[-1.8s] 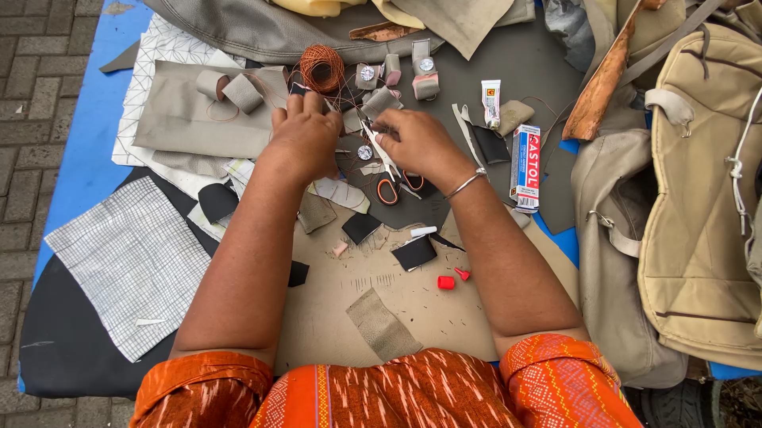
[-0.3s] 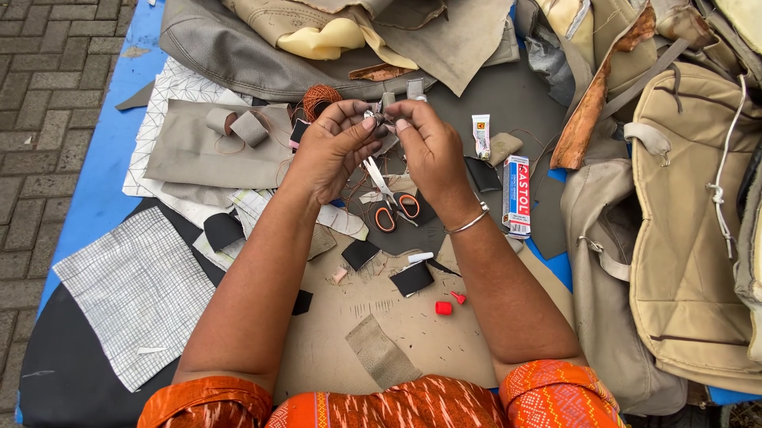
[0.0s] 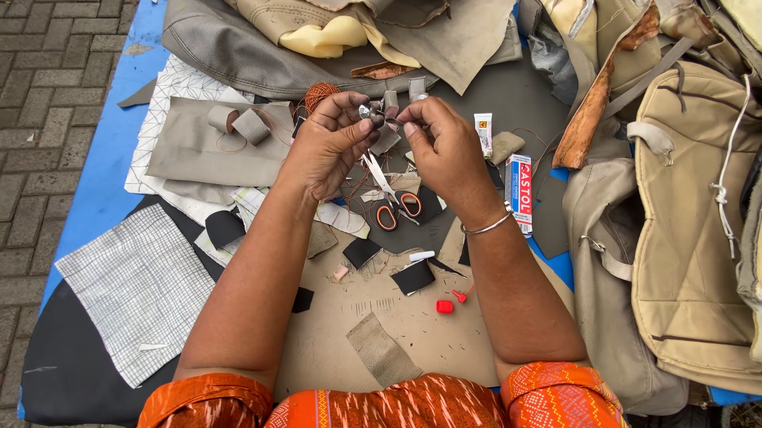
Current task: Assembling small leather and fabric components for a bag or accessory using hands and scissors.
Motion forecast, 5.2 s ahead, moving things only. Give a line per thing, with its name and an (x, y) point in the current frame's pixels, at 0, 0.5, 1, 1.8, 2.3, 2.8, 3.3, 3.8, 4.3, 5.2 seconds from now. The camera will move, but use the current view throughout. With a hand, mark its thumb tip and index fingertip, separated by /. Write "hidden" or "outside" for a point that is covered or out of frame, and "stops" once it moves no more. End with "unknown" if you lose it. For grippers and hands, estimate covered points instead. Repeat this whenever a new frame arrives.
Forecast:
shiny rhinestone button: (367, 113) (371, 113) (381, 125) hidden hidden hidden (400, 141) (401, 141) (387, 128) (362, 103)
sewing needle with thread: (391, 121) (386, 121) hidden hidden hidden hidden hidden hidden (481, 66) (434, 76)
left hand: (369, 122)/(363, 100) (368, 118)/(365, 101) (382, 128)/(382, 110) (391, 132)/(392, 123) (380, 140)/(376, 144) (397, 139)/(388, 147) (405, 152)/(394, 139) (408, 150)/(401, 139) (410, 153)/(398, 144) (360, 109)/(357, 74)
right hand: (411, 119)/(401, 117) (408, 125)/(398, 121) (403, 126)/(396, 114) (387, 131)/(382, 99) (389, 134)/(390, 122) (404, 124)/(407, 124) (407, 116)/(409, 119) (439, 95)/(440, 93) (468, 83)/(470, 83) (430, 97)/(430, 97)

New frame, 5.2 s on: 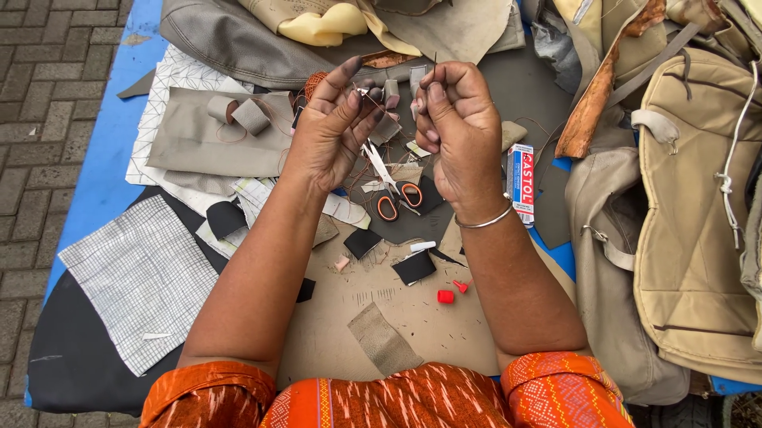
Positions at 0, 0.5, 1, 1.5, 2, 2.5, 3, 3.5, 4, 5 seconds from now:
shiny rhinestone button: (362, 92) (351, 91) (355, 91) (360, 96) (380, 114) (391, 124) (400, 133) (400, 135) (398, 142) (370, 100)
sewing needle with thread: (435, 62) (413, 80) (373, 108) (378, 109) hidden hidden hidden (401, 115) (460, 47) (393, 111)
left hand: (359, 97)/(357, 62) (344, 92)/(350, 68) (359, 107)/(349, 78) (362, 112)/(352, 83) (387, 132)/(376, 88) (394, 128)/(376, 88) (408, 147)/(395, 102) (408, 149)/(396, 106) (405, 160)/(398, 133) (378, 108)/(369, 83)
right hand: (430, 83)/(430, 83) (415, 101)/(412, 96) (392, 120)/(381, 108) (393, 118)/(388, 112) (400, 124)/(408, 87) (388, 120)/(388, 104) (406, 98)/(404, 103) (411, 100)/(403, 103) (449, 73)/(450, 72) (414, 116)/(404, 115)

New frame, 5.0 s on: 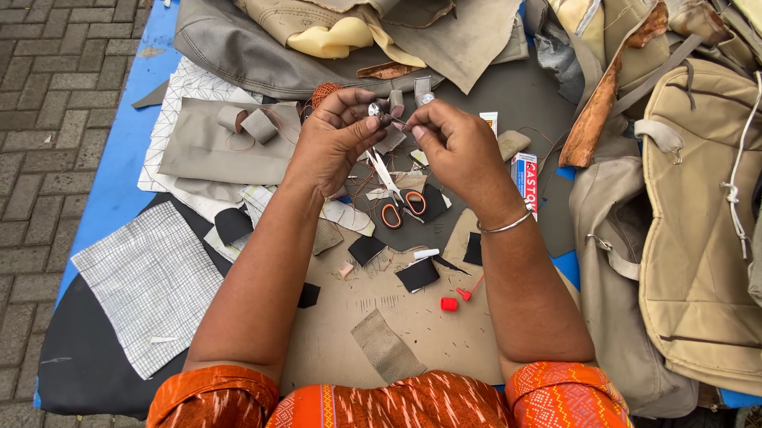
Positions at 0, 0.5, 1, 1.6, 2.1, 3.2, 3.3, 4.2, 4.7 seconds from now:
shiny rhinestone button: (375, 111) (372, 110) (386, 120) (395, 134) (402, 145) (390, 127) (387, 123) (379, 110) (387, 122)
sewing needle with thread: (398, 121) (390, 120) hidden hidden hidden (423, 109) (421, 110) (403, 120) hidden
left hand: (383, 118)/(375, 94) (378, 118)/(367, 96) (393, 131)/(381, 99) (404, 152)/(388, 107) (411, 160)/(406, 135) (393, 141)/(386, 116) (390, 138)/(383, 111) (386, 127)/(370, 97) (397, 134)/(380, 99)
right hand: (418, 126)/(408, 125) (408, 126)/(398, 128) (404, 129)/(406, 95) (398, 125)/(391, 119) (401, 121)/(399, 110) (439, 106)/(434, 100) (434, 116)/(422, 110) (425, 124)/(417, 123) (411, 126)/(412, 107)

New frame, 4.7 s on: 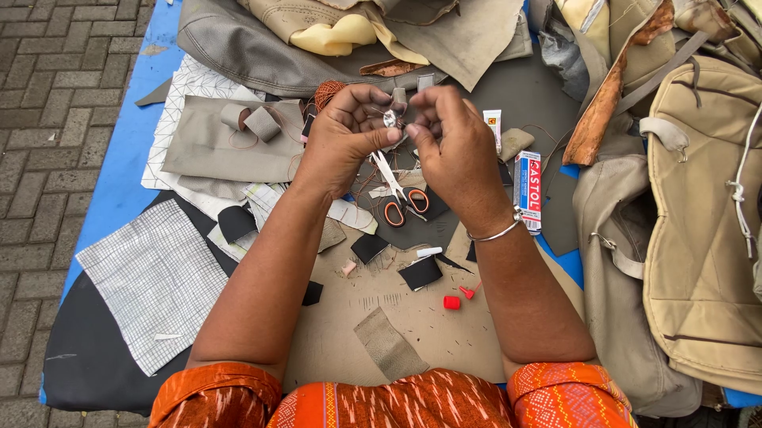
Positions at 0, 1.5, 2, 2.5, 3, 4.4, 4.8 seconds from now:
shiny rhinestone button: (391, 119) (411, 146) (417, 162) (408, 155) (404, 149) (390, 183) (385, 188)
sewing needle with thread: hidden (424, 95) (481, 62) (492, 53) (483, 63) hidden hidden
small gray leather loop: hidden hidden hidden hidden hidden (337, 180) (369, 173)
left hand: (401, 131)/(384, 96) (417, 167)/(414, 133) (419, 176)/(419, 156) (411, 170)/(412, 148) (409, 165)/(408, 138) (343, 198)/(338, 165) (375, 192)/(369, 163)
right hand: (415, 123)/(417, 104) (419, 113)/(418, 110) (463, 88)/(473, 83) (481, 77)/(486, 77) (470, 88)/(476, 89) (394, 188)/(396, 179) (392, 189)/(395, 180)

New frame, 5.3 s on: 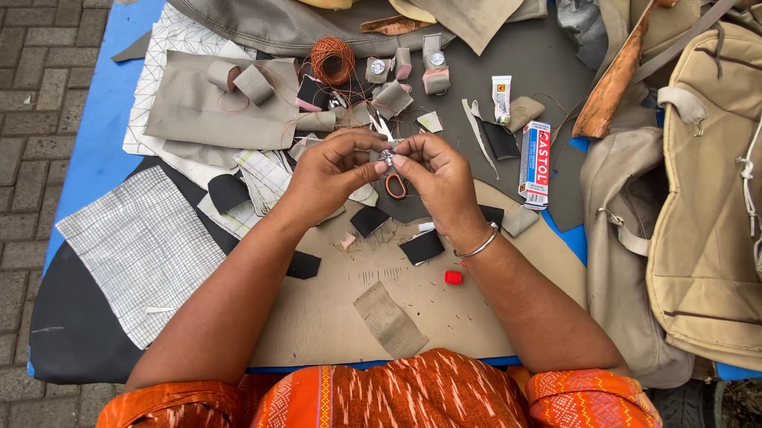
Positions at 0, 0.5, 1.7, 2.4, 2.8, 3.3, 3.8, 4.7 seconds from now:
shiny rhinestone button: (387, 157) (370, 145) hidden (375, 138) (373, 137) (374, 140) (368, 140) (357, 141)
small gray leather loop: (364, 155) (371, 149) (373, 158) (344, 149) (339, 148) (341, 150) (367, 156) (359, 155)
left hand: (386, 168)/(384, 149) (370, 144)/(364, 138) (354, 133)/(373, 137) (379, 148)/(373, 134) (373, 144)/(370, 125) (377, 151)/(372, 135) (359, 139)/(375, 122) (343, 127)/(363, 128)
right hand: (394, 156)/(396, 147) (416, 146)/(405, 115) (391, 137)/(388, 137) (381, 136)/(376, 136) (383, 140)/(374, 136) (382, 141)/(376, 131) (386, 141)/(383, 136) (387, 146)/(369, 138)

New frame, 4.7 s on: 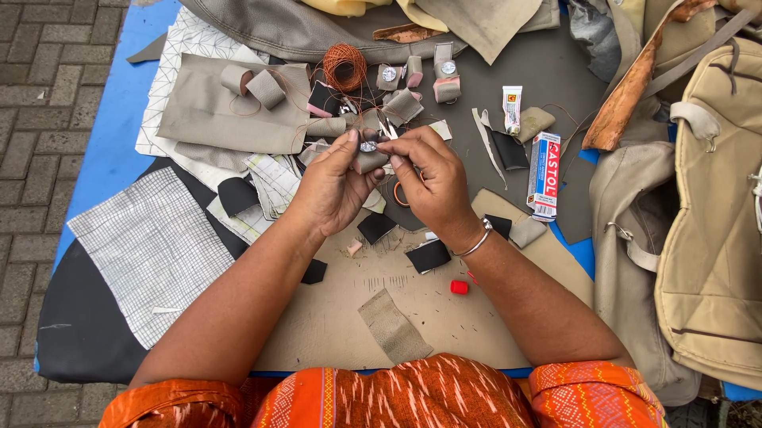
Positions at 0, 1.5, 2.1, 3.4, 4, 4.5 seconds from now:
shiny rhinestone button: (368, 146) hidden (383, 167) (389, 147) (383, 182) (379, 208)
left hand: (355, 133)/(374, 134) (417, 220)/(421, 171) (400, 173)/(401, 160) (389, 166)/(389, 139) (371, 149)/(378, 132) (414, 195)/(417, 192)
right hand: (398, 154)/(380, 145) (439, 124)/(428, 115) (391, 167)/(386, 157) (402, 141)/(404, 128) (426, 125)/(413, 127) (439, 123)/(431, 122)

